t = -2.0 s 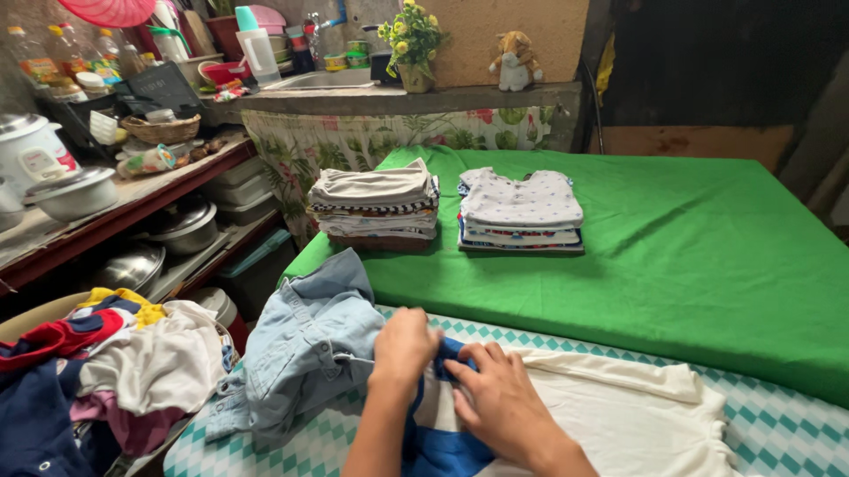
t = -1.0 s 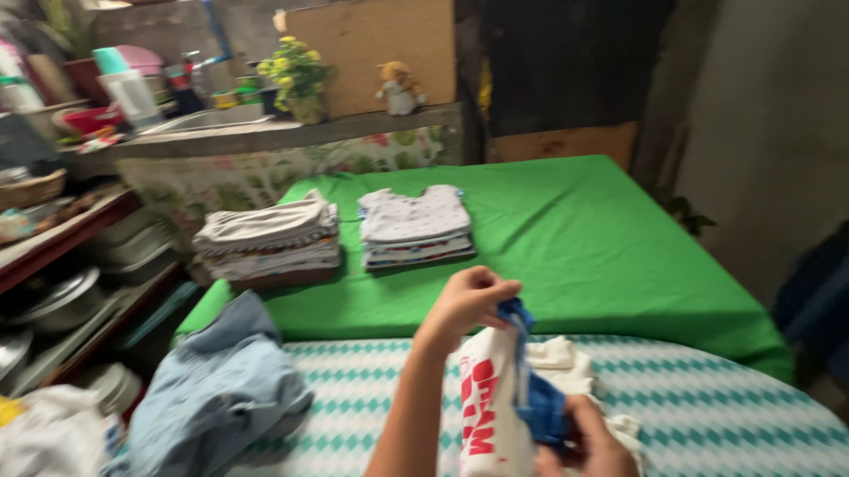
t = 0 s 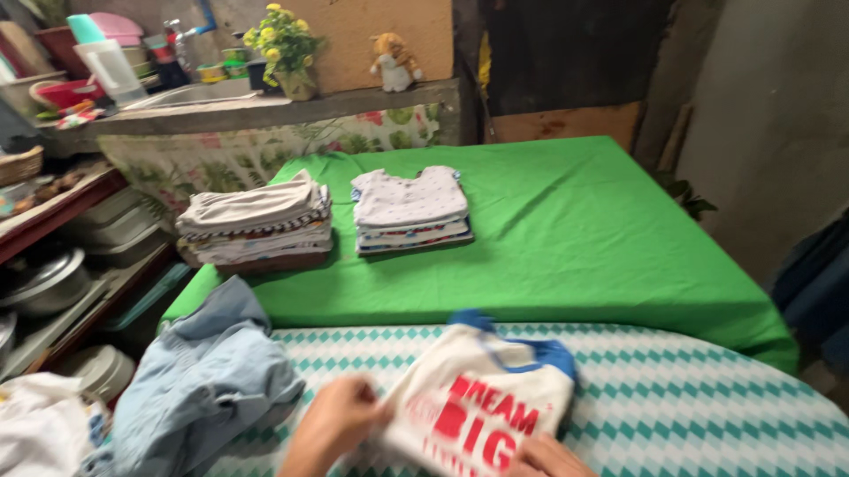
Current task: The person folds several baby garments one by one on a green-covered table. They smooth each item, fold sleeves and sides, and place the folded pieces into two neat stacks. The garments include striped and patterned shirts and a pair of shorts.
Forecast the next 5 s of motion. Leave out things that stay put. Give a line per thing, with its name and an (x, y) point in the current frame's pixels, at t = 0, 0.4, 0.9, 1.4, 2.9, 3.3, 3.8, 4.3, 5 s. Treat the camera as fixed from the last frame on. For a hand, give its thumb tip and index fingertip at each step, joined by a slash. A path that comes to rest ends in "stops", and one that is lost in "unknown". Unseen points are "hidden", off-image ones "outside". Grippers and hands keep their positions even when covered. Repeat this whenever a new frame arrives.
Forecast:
white baby onesie with blue sleeves and red DREAM BIG print: (484, 408) (464, 438) (468, 430) (466, 434) (462, 433) (463, 434) (462, 438) (458, 436) (467, 430)
left hand: (379, 411)/(365, 413) (376, 402)/(360, 415) (401, 351)/(394, 353) (379, 408)/(371, 410) (386, 412)/(370, 428) (387, 413)/(378, 422) (378, 421)/(367, 429) (380, 421)/(363, 402) (411, 476)/(361, 448)
right hand: (513, 463)/(510, 455) (553, 406)/(554, 414) (527, 368)/(543, 371) (530, 404)/(551, 413) (523, 391)/(536, 402) (519, 386)/(538, 376) (518, 396)/(542, 378) (529, 391)/(542, 364) (532, 445)/(559, 436)

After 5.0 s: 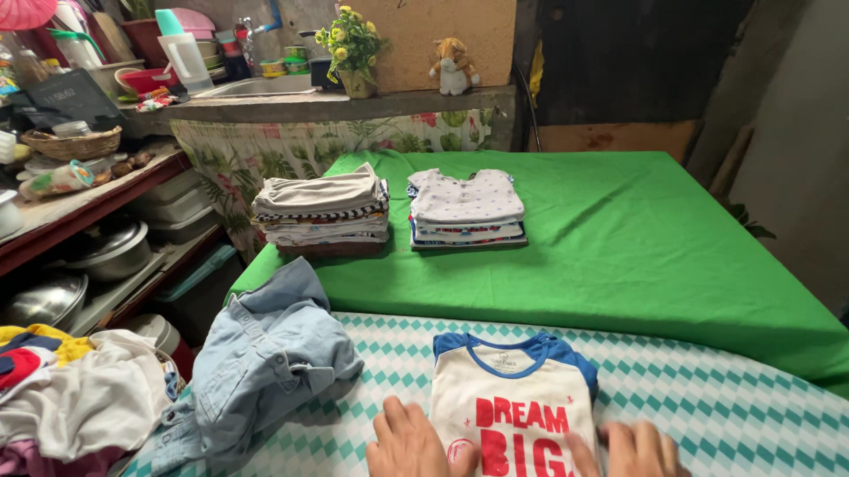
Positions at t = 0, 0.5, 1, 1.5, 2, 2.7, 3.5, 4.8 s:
white baby onesie with blue sleeves and red DREAM BIG print: (515, 424) (516, 355) (456, 105) (457, 165) (459, 134) (456, 157) (458, 153) (460, 168)
left hand: (465, 460)/(415, 428) (449, 342)/(435, 330) (408, 107)/(400, 110) (425, 181)/(413, 189) (416, 125)/(422, 139) (417, 185)/(410, 193) (420, 186)/(410, 190) (437, 172)/(411, 159)
right hand: (579, 446)/(608, 441) (599, 354)/(611, 346) (510, 101)/(505, 96) (501, 181)/(502, 177) (498, 132)/(493, 133) (493, 178)/(491, 170) (495, 182)/(491, 172) (480, 151)/(492, 150)

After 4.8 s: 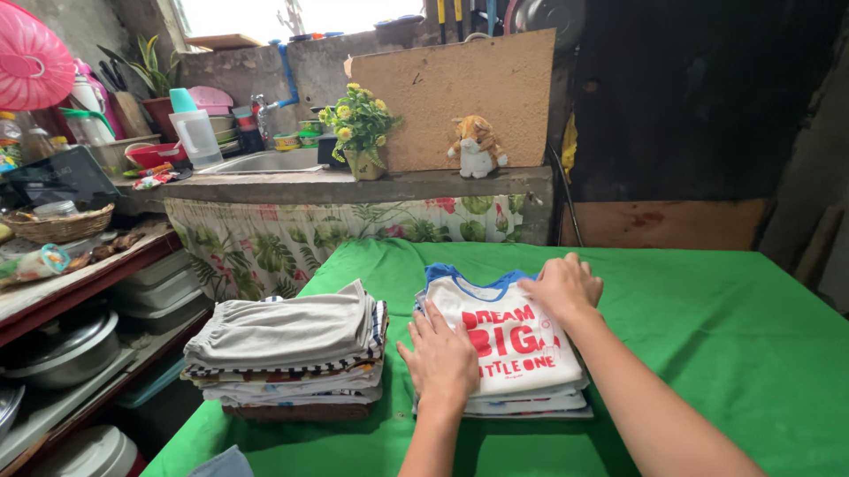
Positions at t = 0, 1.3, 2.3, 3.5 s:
white baby onesie with blue sleeves and red DREAM BIG print: (501, 337) (496, 337) outside outside
light blue denim baby garment: (223, 466) (223, 466) (223, 466) outside
left hand: (462, 324)/(424, 300) (460, 308)/(444, 288) outside outside
right hand: (527, 285)/(544, 283) (527, 306)/(530, 294) outside outside

